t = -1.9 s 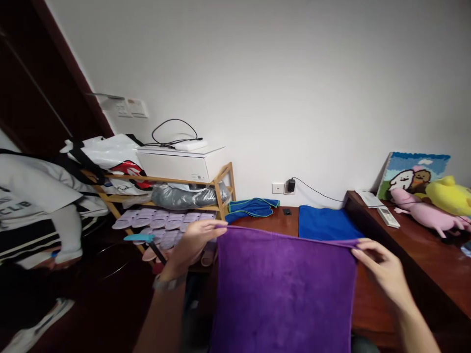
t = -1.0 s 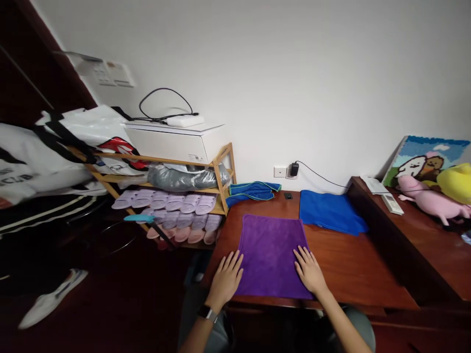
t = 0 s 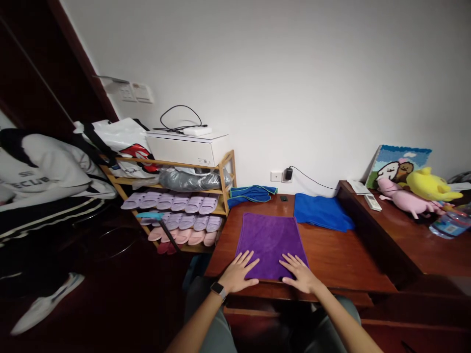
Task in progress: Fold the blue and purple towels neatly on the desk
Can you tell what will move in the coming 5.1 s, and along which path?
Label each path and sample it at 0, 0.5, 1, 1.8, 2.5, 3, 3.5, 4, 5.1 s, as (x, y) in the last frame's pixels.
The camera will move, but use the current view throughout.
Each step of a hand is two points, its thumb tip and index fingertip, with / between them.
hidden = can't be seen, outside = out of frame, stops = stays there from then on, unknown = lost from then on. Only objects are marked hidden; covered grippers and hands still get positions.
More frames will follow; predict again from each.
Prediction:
left hand: (256, 283)/(260, 261) (253, 251)/(252, 240) (265, 231)/(265, 223) (247, 222)/(248, 216) (252, 236)/(253, 226) (247, 242)/(247, 232) (259, 255)/(258, 243) (268, 263)/(271, 250) (259, 266)/(257, 251)
right hand: (284, 281)/(279, 263) (279, 254)/(280, 244) (277, 228)/(281, 221) (287, 227)/(289, 220) (285, 236)/(288, 229) (287, 240)/(288, 231) (282, 258)/(284, 246) (273, 260)/(272, 249) (284, 267)/(287, 254)

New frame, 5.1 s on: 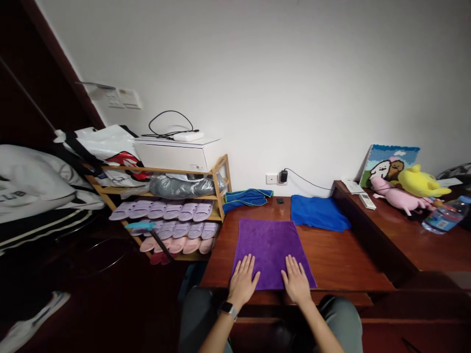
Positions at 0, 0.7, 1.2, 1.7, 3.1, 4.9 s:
purple towel: (271, 251) (271, 251) (271, 251) (271, 251) (280, 257) (310, 206)
left hand: (257, 272)/(255, 257) (266, 236)/(267, 229) (252, 231)/(250, 223) (241, 292)/(254, 275) (292, 287)/(291, 288) (295, 187)/(292, 188)
right hand: (282, 271)/(285, 258) (272, 236)/(274, 228) (288, 230)/(291, 224) (295, 296)/(287, 275) (323, 254)/(320, 251) (336, 196)/(334, 188)

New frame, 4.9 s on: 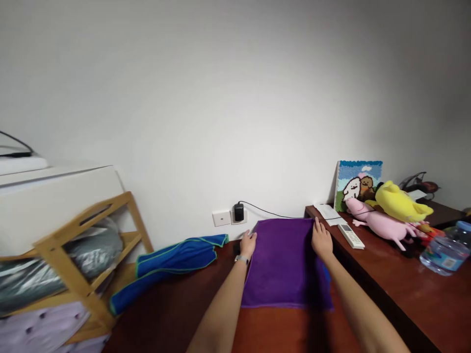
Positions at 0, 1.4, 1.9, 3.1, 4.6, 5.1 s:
purple towel: (284, 261) (292, 267) stops
blue towel with green trim: (168, 268) (166, 277) outside outside outside hidden
left hand: (260, 231)/(257, 231) outside outside outside (154, 341)/(154, 334) outside
right hand: (316, 235)/(312, 222) (179, 278)/(176, 277) (149, 295)/(150, 292) outside outside outside

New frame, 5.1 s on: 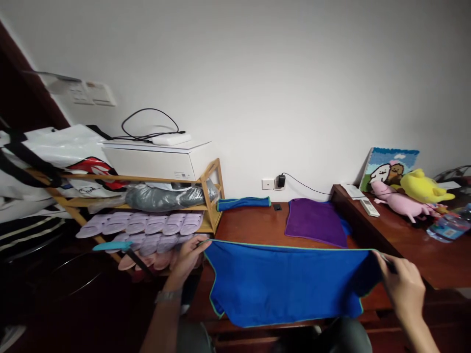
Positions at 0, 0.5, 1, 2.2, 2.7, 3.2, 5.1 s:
blue towel with green trim: (287, 282) (280, 280) (278, 276) (280, 277) (276, 278) (279, 276) (236, 291)
right hand: (374, 257)/(379, 256) (365, 229)/(363, 228) (309, 249)/(306, 243) (323, 238)/(322, 232) (328, 239)/(328, 240) (331, 236)/(332, 238) (245, 225)/(246, 225)

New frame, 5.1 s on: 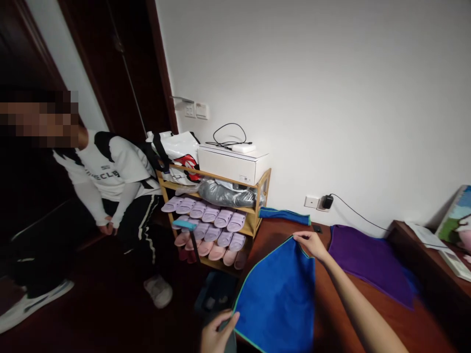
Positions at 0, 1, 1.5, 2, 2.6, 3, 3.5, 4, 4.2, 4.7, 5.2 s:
blue towel with green trim: (280, 299) (359, 345) outside (308, 289) (311, 295) stops
left hand: (238, 308)/(234, 308) (258, 254)/(241, 246) (269, 272)/(250, 271) (279, 237)/(275, 240) (281, 286)/(280, 272) (293, 268)/(293, 255) (293, 265)/(294, 254) (284, 260)/(283, 249) (299, 280)/(301, 268) (293, 283)/(293, 269) (288, 281)/(286, 266)
right hand: (293, 235)/(292, 234) (437, 295)/(416, 278) unknown

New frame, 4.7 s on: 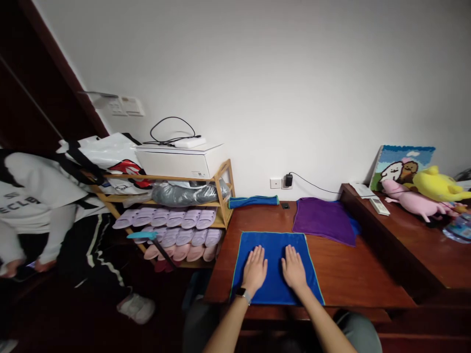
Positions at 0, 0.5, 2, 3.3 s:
left hand: (264, 259)/(264, 248) (260, 260)/(258, 248) (273, 273)/(273, 260) (267, 246)/(267, 236)
right hand: (284, 259)/(287, 248) (293, 258)/(297, 247) (287, 272)/(289, 259) (283, 246)/(283, 236)

